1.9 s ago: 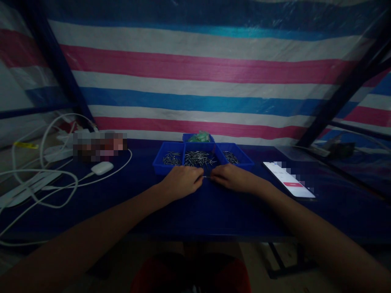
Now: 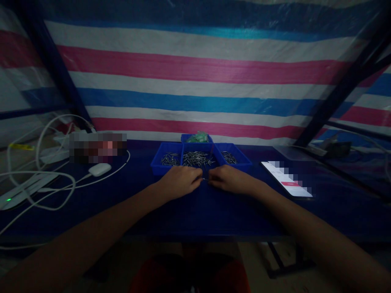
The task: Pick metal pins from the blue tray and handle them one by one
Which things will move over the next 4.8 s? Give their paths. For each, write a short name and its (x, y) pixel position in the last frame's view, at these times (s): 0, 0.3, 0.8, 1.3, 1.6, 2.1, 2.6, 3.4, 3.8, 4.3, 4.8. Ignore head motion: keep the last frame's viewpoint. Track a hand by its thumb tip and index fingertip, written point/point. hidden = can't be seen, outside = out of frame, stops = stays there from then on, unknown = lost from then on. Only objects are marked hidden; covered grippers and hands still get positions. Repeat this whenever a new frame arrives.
thin metal pin: (205, 179) (204, 178) (202, 179) (202, 178) (203, 177) (204, 172) (203, 171) (205, 172) (220, 152) hidden hidden
right hand: (212, 184)/(212, 185) (211, 182)/(212, 183) (211, 181)/(210, 183) (212, 182)/(211, 185) (211, 181)/(211, 184) (212, 175)/(211, 177) (212, 173)/(210, 174) (212, 173)/(213, 177) (227, 155)/(228, 158) (225, 157)/(224, 158) (207, 183)/(201, 171)

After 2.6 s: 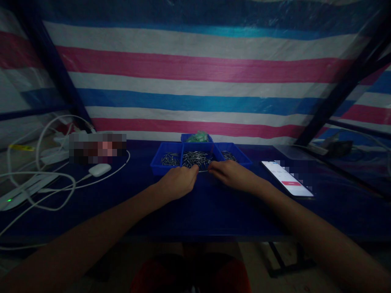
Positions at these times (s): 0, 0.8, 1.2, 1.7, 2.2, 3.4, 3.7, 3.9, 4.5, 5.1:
thin metal pin: (203, 171) (205, 171) (220, 152) hidden hidden hidden hidden hidden hidden hidden
left hand: (197, 174)/(194, 175) (201, 174)/(194, 175) (200, 182)/(194, 181) (200, 183)/(195, 182) (200, 184)/(194, 183) (199, 181)/(196, 183) (198, 176)/(194, 177) (198, 177)/(194, 177) (199, 177)/(197, 177) (202, 179)/(202, 177)
right hand: (212, 172)/(210, 174) (212, 173)/(213, 177) (227, 155)/(228, 157) (225, 157)/(224, 157) (207, 182)/(201, 171) (210, 182)/(208, 182) (211, 176)/(210, 179) (210, 178)/(210, 180) (210, 176)/(211, 180) (207, 182)/(206, 183)

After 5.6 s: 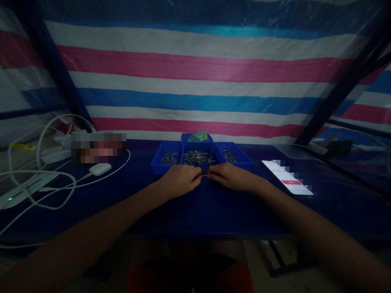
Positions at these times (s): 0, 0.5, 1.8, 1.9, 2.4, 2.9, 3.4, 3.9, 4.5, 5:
left hand: (201, 178)/(197, 179) (197, 177)/(195, 179) (201, 174)/(199, 175) (202, 175)/(202, 172) (204, 176)/(207, 176) (200, 178)/(200, 177) (200, 177)/(196, 180) (201, 176)/(201, 176) (196, 178)/(195, 178) (196, 175)/(195, 175)

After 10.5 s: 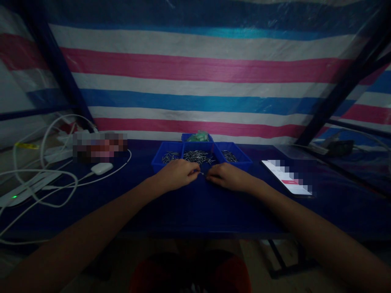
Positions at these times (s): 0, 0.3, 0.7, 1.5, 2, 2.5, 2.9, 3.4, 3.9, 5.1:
thin metal pin: (202, 173) (202, 175) (202, 176) (202, 175) (202, 176) (204, 171) (224, 149) hidden hidden hidden
left hand: (198, 174)/(199, 174) (195, 177)/(196, 176) (193, 180)/(193, 178) (197, 176)/(196, 176) (194, 179)/(193, 178) (197, 173)/(194, 174) (199, 178)/(193, 178) (198, 183)/(193, 181) (198, 183)/(194, 181) (199, 184)/(197, 181)
right hand: (209, 179)/(209, 183) (210, 179)/(209, 181) (210, 177)/(206, 180) (212, 181)/(211, 182) (211, 178)/(210, 180) (212, 174)/(211, 176) (229, 152)/(229, 154) (235, 153)/(237, 157) (209, 177)/(200, 173) (211, 181)/(205, 183)

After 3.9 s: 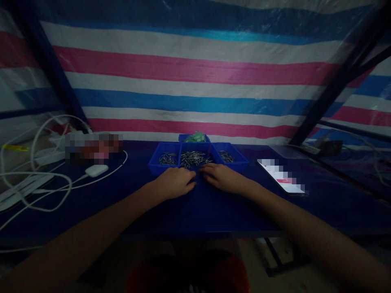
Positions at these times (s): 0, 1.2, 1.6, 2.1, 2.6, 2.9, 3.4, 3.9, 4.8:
left hand: (196, 184)/(192, 182) (197, 184)/(195, 182) (196, 179)/(193, 180) (199, 176)/(199, 176) (202, 182)/(204, 180) (198, 181)/(196, 181) (196, 178)/(192, 180) (193, 179)/(191, 180) (196, 176)/(193, 178)
right hand: (207, 177)/(198, 173) (209, 181)/(203, 183) (208, 181)/(206, 182) (209, 176)/(208, 179) (207, 182)/(205, 182) (204, 181)/(204, 182) (209, 175)/(207, 177) stops

